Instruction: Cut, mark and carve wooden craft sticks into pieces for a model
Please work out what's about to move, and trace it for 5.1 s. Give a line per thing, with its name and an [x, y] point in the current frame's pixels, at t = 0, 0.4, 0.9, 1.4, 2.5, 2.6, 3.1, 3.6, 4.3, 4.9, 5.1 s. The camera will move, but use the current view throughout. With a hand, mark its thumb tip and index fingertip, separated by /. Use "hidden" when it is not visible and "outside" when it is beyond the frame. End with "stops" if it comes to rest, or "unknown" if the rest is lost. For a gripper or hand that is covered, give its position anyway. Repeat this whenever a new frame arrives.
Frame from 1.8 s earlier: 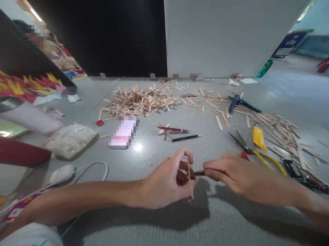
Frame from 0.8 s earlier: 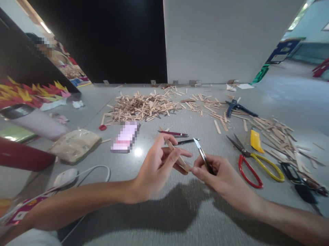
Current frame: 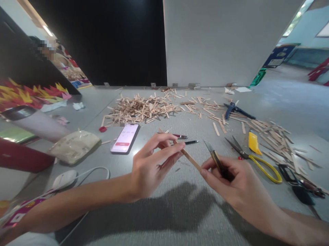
wooden craft stick: [189, 158] [192, 164] [190, 162] [190, 170] [189, 175] [188, 172] [188, 154] [193, 157] [191, 157] [192, 159] [198, 148]
slim utility knife: [217, 161] [216, 169] [213, 171] [208, 173] [206, 176] [206, 177] [211, 159] [214, 162] [208, 162] [217, 152] [227, 148]
left hand: [177, 150]/[186, 148] [181, 157]/[189, 157] [183, 157]/[190, 159] [182, 159]/[190, 161] [177, 160]/[185, 165] [176, 158]/[183, 164] [168, 137]/[168, 151] [185, 151]/[183, 163] [182, 150]/[180, 165] [186, 148]/[188, 163] [183, 145]/[187, 144]
right hand: [198, 168]/[201, 179] [197, 175]/[200, 186] [195, 178]/[200, 189] [191, 180]/[197, 191] [190, 181]/[197, 193] [191, 181]/[197, 193] [198, 165]/[199, 174] [209, 164]/[204, 159] [235, 168]/[199, 156] [202, 160]/[207, 175] [208, 154]/[214, 169]

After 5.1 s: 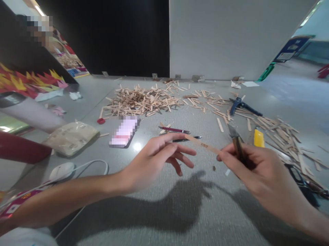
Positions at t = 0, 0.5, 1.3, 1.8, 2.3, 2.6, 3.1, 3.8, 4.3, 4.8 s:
wooden craft stick: [204, 145] [207, 142] [203, 148] [204, 149] [208, 148] [208, 150] [211, 146] [200, 160] [197, 163] [194, 166]
slim utility knife: [238, 147] [245, 148] [237, 152] [238, 154] [248, 151] [247, 152] [251, 152] [216, 165] [209, 165] [203, 168]
left hand: [188, 142]/[192, 141] [178, 133]/[180, 125] [177, 140]/[182, 124] [181, 144]/[183, 123] [175, 156]/[189, 120] [174, 160]/[187, 119] [180, 163]/[192, 122] [192, 155]/[188, 172] [190, 157]/[186, 170] [191, 160]/[185, 172]
right hand: [216, 152]/[221, 168] [222, 151]/[226, 166] [217, 154]/[227, 172] [219, 155]/[230, 174] [225, 154]/[228, 170] [225, 157]/[228, 173] [227, 154]/[232, 172] [233, 170]/[213, 161] [225, 165]/[212, 169] [216, 167]/[208, 173]

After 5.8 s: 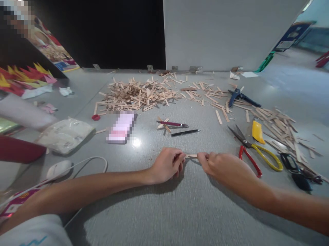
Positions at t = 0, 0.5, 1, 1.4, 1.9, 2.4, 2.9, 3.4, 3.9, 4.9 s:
wooden craft stick: [191, 156] [190, 155] [193, 154] [193, 157] [191, 154] [191, 152] [191, 153] [189, 153] [187, 148] [181, 142]
slim utility knife: [197, 157] [196, 156] [204, 156] [203, 159] [199, 156] [200, 152] [200, 156] [199, 155] [202, 150] [200, 156]
left hand: [186, 154]/[183, 166] [186, 154]/[183, 166] [185, 152]/[184, 163] [185, 153]/[184, 165] [185, 153]/[182, 165] [186, 154]/[179, 166] [187, 154]/[179, 167] [187, 158]/[182, 169] [191, 153]/[186, 150] [181, 152]/[184, 136]
right hand: [213, 157]/[206, 160] [210, 156]/[204, 160] [223, 157]/[205, 156] [216, 160]/[207, 160] [211, 155]/[208, 160] [212, 152]/[208, 158] [210, 154]/[209, 158] [214, 153]/[211, 158] [205, 155]/[205, 161] [206, 163]/[193, 161]

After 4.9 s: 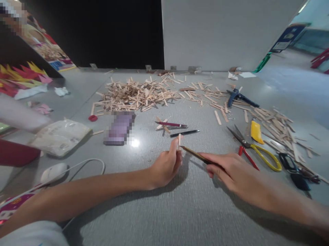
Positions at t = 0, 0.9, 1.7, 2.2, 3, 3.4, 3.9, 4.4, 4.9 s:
slim utility knife: [199, 157] [198, 152] [188, 156] [189, 155] [193, 155] [192, 156] [192, 154] [190, 158] [193, 155]
left hand: [180, 153]/[183, 137] [181, 151]/[179, 134] [180, 153]/[179, 136] [182, 153]/[182, 138] [183, 155]/[184, 139] [183, 156]/[183, 139] [183, 156]/[183, 138] stops
right hand: [206, 165]/[192, 163] [203, 159]/[207, 168] [195, 160]/[193, 169] [194, 160]/[197, 173] [198, 165]/[204, 175] [194, 165]/[202, 178] [191, 166]/[205, 174] [194, 160]/[197, 173] [194, 166]/[201, 177]

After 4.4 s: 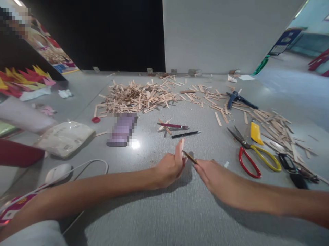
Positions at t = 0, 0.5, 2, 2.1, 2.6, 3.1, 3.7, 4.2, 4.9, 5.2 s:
wooden craft stick: [182, 148] [183, 148] [190, 151] [190, 150] [189, 150] [186, 149] [188, 151] [186, 148] [186, 149] [177, 152]
slim utility knife: [192, 159] [195, 155] [200, 159] [202, 159] [197, 154] [195, 153] [193, 156] [193, 151] [191, 155] [202, 145]
left hand: [185, 158]/[185, 140] [186, 159]/[185, 139] [184, 154]/[181, 162] [183, 154]/[179, 162] [180, 155]/[178, 162] [180, 154]/[177, 161] [181, 155]/[179, 163] [182, 155]/[181, 162] [182, 154]/[181, 161] [186, 151]/[185, 142]
right hand: [195, 161]/[199, 174] [195, 166]/[202, 177] [225, 170]/[204, 159] [223, 166]/[208, 160] [214, 154]/[207, 157] [211, 151]/[207, 156] [208, 152]/[204, 156] [206, 151]/[203, 155] [203, 154]/[201, 158] [205, 149]/[204, 157]

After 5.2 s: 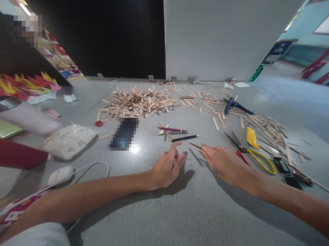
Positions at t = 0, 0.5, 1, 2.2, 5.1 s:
wooden craft stick: [177, 154] [183, 143] [180, 142] [183, 146] [185, 148]
slim utility knife: [200, 148] [198, 155] [197, 151] hidden [192, 161]
left hand: [185, 153]/[185, 145] [183, 150]/[181, 163] [183, 148]/[181, 136] [182, 159]/[184, 140] [184, 159]/[190, 140]
right hand: [203, 152]/[203, 159] [196, 164]/[191, 167] [198, 156]/[206, 170] unknown

